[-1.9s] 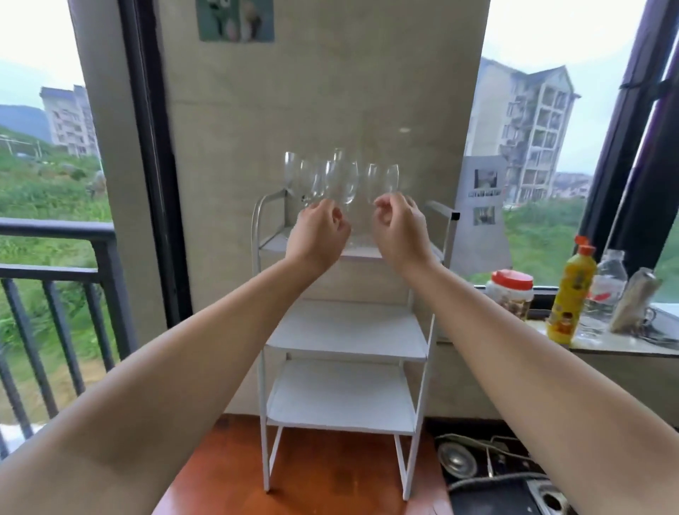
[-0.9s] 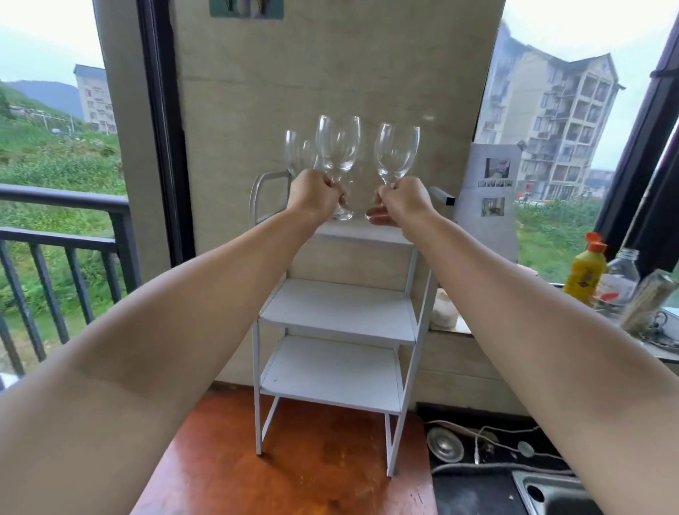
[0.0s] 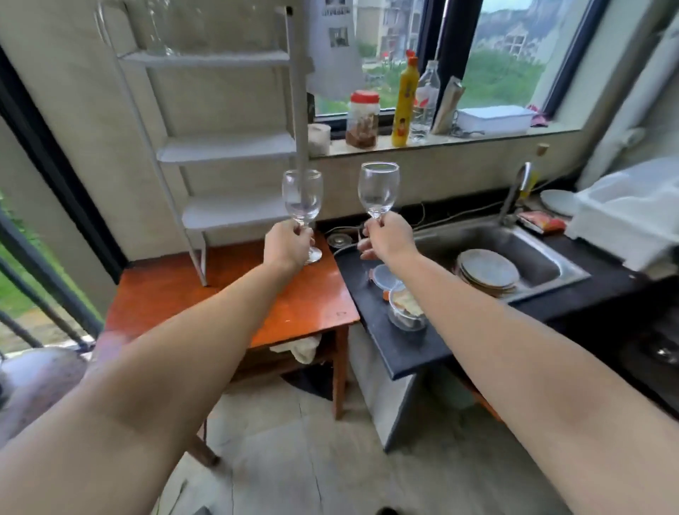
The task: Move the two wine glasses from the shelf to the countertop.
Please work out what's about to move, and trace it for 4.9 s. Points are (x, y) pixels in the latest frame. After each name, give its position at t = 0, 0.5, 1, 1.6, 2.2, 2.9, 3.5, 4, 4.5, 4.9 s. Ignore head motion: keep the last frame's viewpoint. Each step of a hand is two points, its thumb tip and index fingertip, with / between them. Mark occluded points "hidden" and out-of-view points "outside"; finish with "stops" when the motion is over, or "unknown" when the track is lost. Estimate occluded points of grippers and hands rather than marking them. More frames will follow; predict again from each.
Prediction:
small clear wine glass: (303, 205) (522, 346) outside outside outside outside outside outside outside outside
small clear wine glass: (378, 196) (602, 373) outside outside outside outside outside outside outside outside
left hand: (305, 229)/(308, 240) (515, 371)/(510, 381) outside outside outside outside outside outside outside outside
right hand: (373, 223)/(365, 230) (588, 399)/(576, 399) outside outside outside outside outside outside outside outside

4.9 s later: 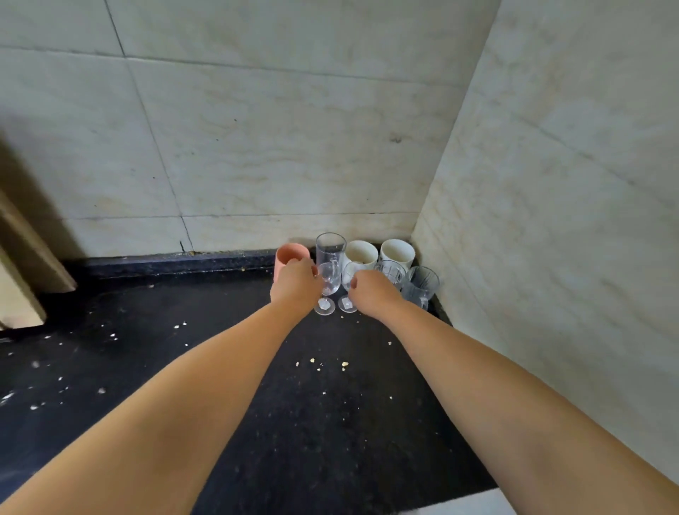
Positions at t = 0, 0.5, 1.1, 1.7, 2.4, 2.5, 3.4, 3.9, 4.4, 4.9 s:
left hand: (313, 271)/(312, 270) (165, 444)/(160, 434) unknown
right hand: (357, 291)/(360, 297) (256, 399)/(254, 386) unknown

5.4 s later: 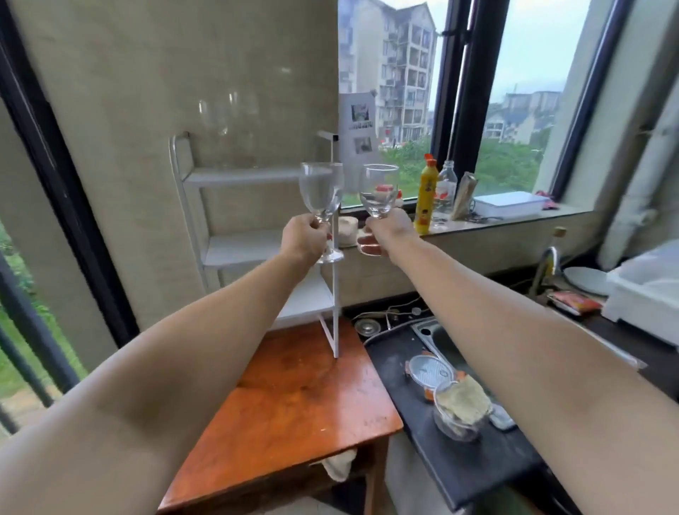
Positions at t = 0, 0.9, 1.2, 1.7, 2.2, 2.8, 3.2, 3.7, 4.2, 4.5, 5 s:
large clear wine glass: (321, 201) outside outside outside hidden hidden hidden hidden hidden hidden hidden
small clear wine glass: (379, 199) outside outside outside hidden hidden hidden hidden hidden hidden hidden
left hand: (322, 227)/(327, 235) outside outside outside outside unknown
right hand: (367, 226)/(363, 225) outside outside outside unknown

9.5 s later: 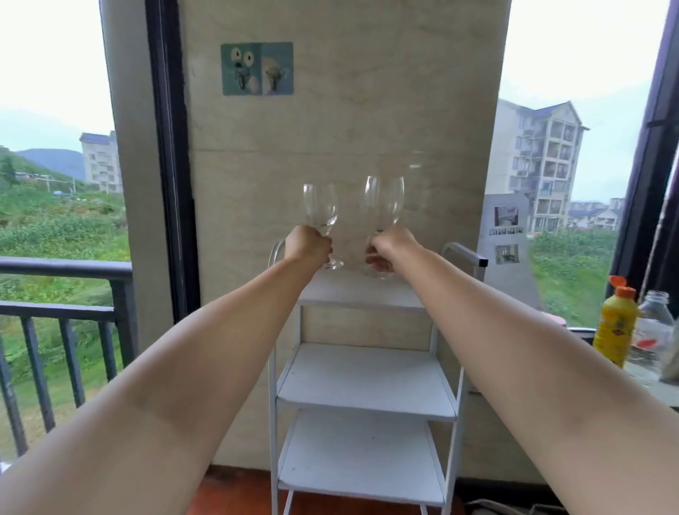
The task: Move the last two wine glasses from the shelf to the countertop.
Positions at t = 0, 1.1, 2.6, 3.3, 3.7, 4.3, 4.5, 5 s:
small clear wine glass: (320, 216) outside hidden hidden hidden hidden hidden hidden
large clear wine glass: (384, 212) outside hidden hidden hidden hidden hidden hidden
left hand: (323, 245)/(330, 253) outside unknown
right hand: (374, 243)/(368, 241) outside unknown

